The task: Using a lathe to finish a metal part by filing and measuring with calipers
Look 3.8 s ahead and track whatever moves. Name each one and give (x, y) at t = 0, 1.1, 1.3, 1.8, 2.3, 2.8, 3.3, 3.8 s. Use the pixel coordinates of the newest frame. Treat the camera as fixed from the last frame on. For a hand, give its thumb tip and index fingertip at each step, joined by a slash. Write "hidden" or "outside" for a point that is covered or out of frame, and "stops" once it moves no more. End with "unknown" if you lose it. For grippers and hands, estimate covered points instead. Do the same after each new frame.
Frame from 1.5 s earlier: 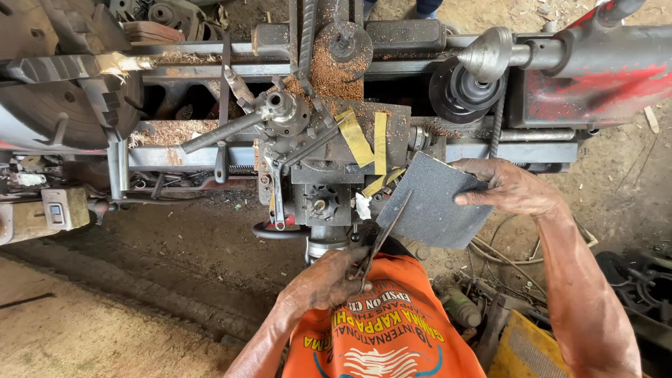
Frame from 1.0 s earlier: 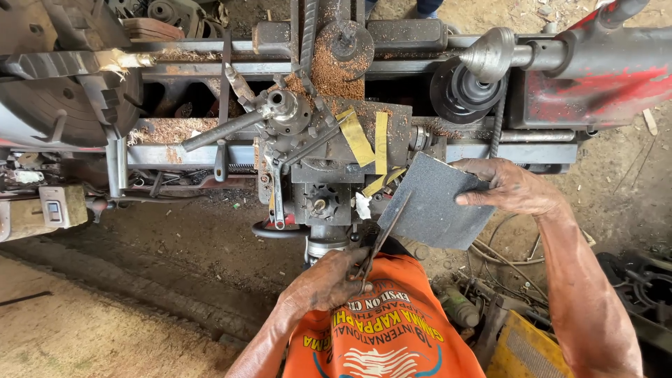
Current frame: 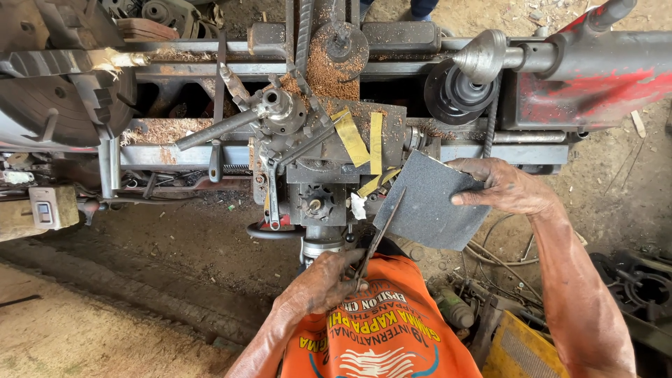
metal scissors: (373, 243) (375, 244) (378, 248) (380, 246) (385, 234) (384, 228) (380, 225) (386, 220)
gray sandpaper sheet: (433, 203) (423, 210) (419, 215) (417, 217) (413, 205) stops
left hand: (366, 284)/(365, 270) (346, 287)/(361, 258) (349, 282)/(365, 254) (359, 279)/(372, 250) (363, 272)/(375, 241) (361, 264)/(371, 241) (361, 260)/(367, 225) (362, 257)/(377, 228)
right hand: (454, 203)/(438, 174) (457, 214)/(436, 186) (427, 216)/(429, 180) (438, 204)/(429, 200) (421, 196)/(426, 189) (412, 191)/(425, 190) (418, 187)/(420, 187) (420, 185)/(423, 184)

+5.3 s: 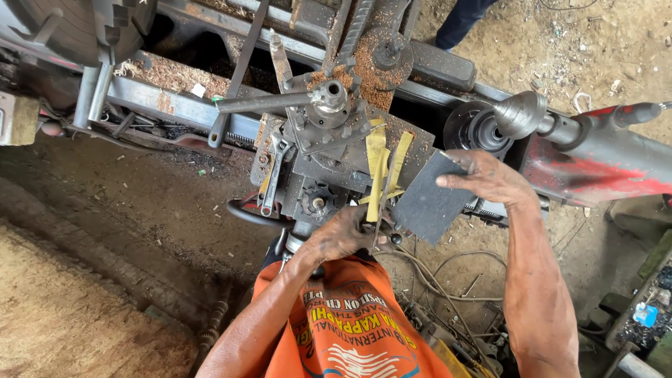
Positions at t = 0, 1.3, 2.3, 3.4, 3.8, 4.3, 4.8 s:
metal scissors: (379, 218) (375, 244) (391, 259) (388, 253) (388, 252) (385, 245) (393, 254)
gray sandpaper sheet: (433, 197) (466, 194) (457, 217) (453, 221) (454, 222) (453, 221) (462, 229)
yellow-backed sandpaper strip: (375, 189) (361, 192) stops
left hand: (392, 241)/(393, 225) (355, 289)/(358, 246) (379, 296)/(374, 277) (356, 299)/(379, 260) (356, 293)/(379, 258) (362, 281)/(368, 251) (375, 292)/(376, 287)
right hand: (437, 182)/(434, 173) (487, 184)/(482, 169) (468, 202)/(506, 204) (468, 208)/(462, 204) (460, 216)/(460, 211) (475, 207)/(470, 174) (470, 214)/(505, 211)

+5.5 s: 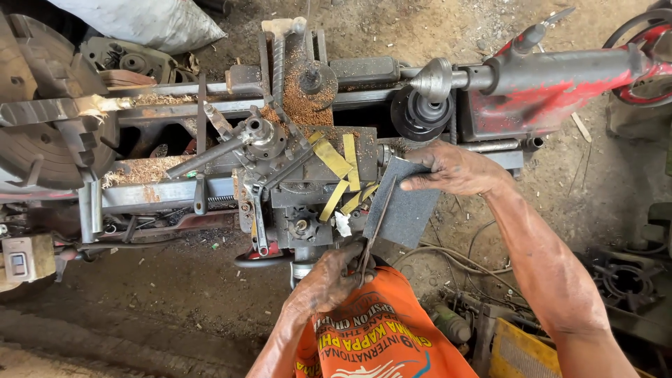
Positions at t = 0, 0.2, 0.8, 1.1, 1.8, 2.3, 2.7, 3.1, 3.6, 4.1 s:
metal scissors: (373, 239) (371, 237) (372, 235) (374, 230) (373, 230) (375, 241) (366, 236) (351, 209) (346, 224) (373, 250)
gray sandpaper sheet: (402, 204) (401, 203) (398, 209) (398, 205) (399, 206) (399, 222) (390, 218) (381, 191) (388, 195) (417, 180)
yellow-backed sandpaper strip: hidden hidden (374, 205) (376, 200) (375, 202) (374, 213) (368, 210) (351, 131) (349, 163) (349, 163)
left hand: (372, 278)/(364, 249) (352, 274)/(361, 247) (373, 270)/(371, 258) (364, 266)/(368, 256) (374, 269)/(373, 254) (380, 275)/(363, 263) (361, 274)/(357, 256) (362, 244)/(361, 236) (321, 257)/(355, 234) (368, 290)/(362, 253)
right hand: (403, 190)/(408, 184) (401, 188)/(425, 177) (393, 195)/(405, 189) (397, 190)/(398, 183) (393, 191)/(391, 186) (393, 209)/(402, 206) (383, 202)/(381, 190) (368, 178)/(380, 167) (377, 178)/(380, 147) (419, 163)/(421, 164)

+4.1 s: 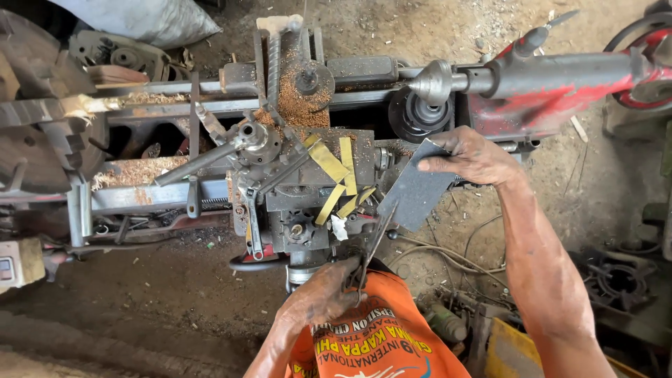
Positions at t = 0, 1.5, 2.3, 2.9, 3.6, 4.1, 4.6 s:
metal scissors: (372, 255) (371, 248) (373, 246) (372, 242) stops
gray sandpaper sheet: (418, 186) (411, 196) (409, 195) (403, 201) (401, 204) (396, 214) (392, 214)
left hand: (367, 297)/(361, 258) (368, 286)/(367, 267) (368, 282)/(370, 273) (368, 283)/(359, 250) (353, 279)/(364, 262) (356, 276)/(364, 258) (365, 276)/(359, 219)
right hand: (420, 168)/(423, 169) (408, 182)/(403, 176) (411, 185)/(411, 178) (404, 193)/(398, 183) (402, 194)/(395, 177) (393, 205)/(394, 192) (389, 205)/(385, 192)

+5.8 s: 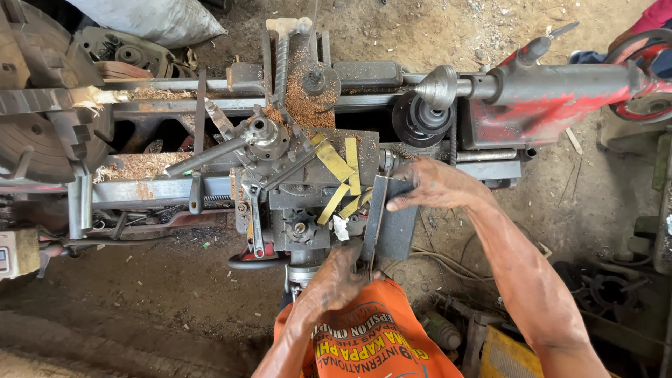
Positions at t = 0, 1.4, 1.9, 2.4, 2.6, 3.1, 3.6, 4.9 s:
metal scissors: (376, 239) (360, 207) (357, 195) (358, 210) (365, 224) (376, 221) stops
gray sandpaper sheet: (397, 219) (398, 180) (397, 180) (395, 150) (404, 145) (406, 154) (405, 158) (402, 160)
yellow-backed sandpaper strip: (374, 217) (356, 183) (335, 171) (325, 197) stops
left hand: (381, 272)/(370, 264) (390, 237)/(383, 226) (386, 220)/(366, 205) (375, 258)/(355, 227) (373, 277)/(376, 229) (366, 266)/(368, 236) (365, 267)/(370, 235) (377, 268)/(369, 234)
right hand: (391, 211)/(390, 175) (356, 166)/(383, 152) (357, 174)/(379, 160) (380, 124)/(394, 99) (396, 130)/(403, 109) (404, 132)/(405, 125) (400, 137)/(395, 130) (399, 137)/(391, 129)

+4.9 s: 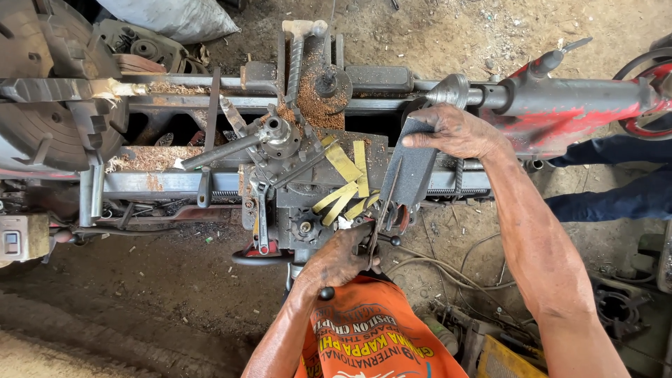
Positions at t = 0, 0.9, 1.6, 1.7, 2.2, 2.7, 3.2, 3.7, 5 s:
metal scissors: (379, 223) (379, 219) (381, 220) (383, 223) (382, 218) (382, 213) (370, 195) (357, 199) outside
gray sandpaper sheet: (411, 165) (416, 183) (419, 186) (416, 192) (416, 195) (414, 202) (408, 189) (470, 175) hidden
yellow-backed sandpaper strip: hidden hidden (388, 180) (388, 186) (383, 190) (380, 200) (362, 186) (345, 182) hidden
left hand: (381, 270)/(374, 236) (365, 264)/(374, 226) (373, 263)/(376, 228) (379, 261)/(382, 227) (371, 255)/(371, 224) (382, 257)/(382, 232) (384, 229)/(361, 204) (386, 237)/(354, 209) outside
right hand: (410, 142)/(401, 133) (419, 164)/(405, 151) (418, 166)/(403, 151) (417, 174)/(403, 163) (414, 178)/(398, 164) (406, 186)/(392, 176) (387, 170)/(386, 155) (484, 148)/(488, 142) (282, 337)/(255, 311)

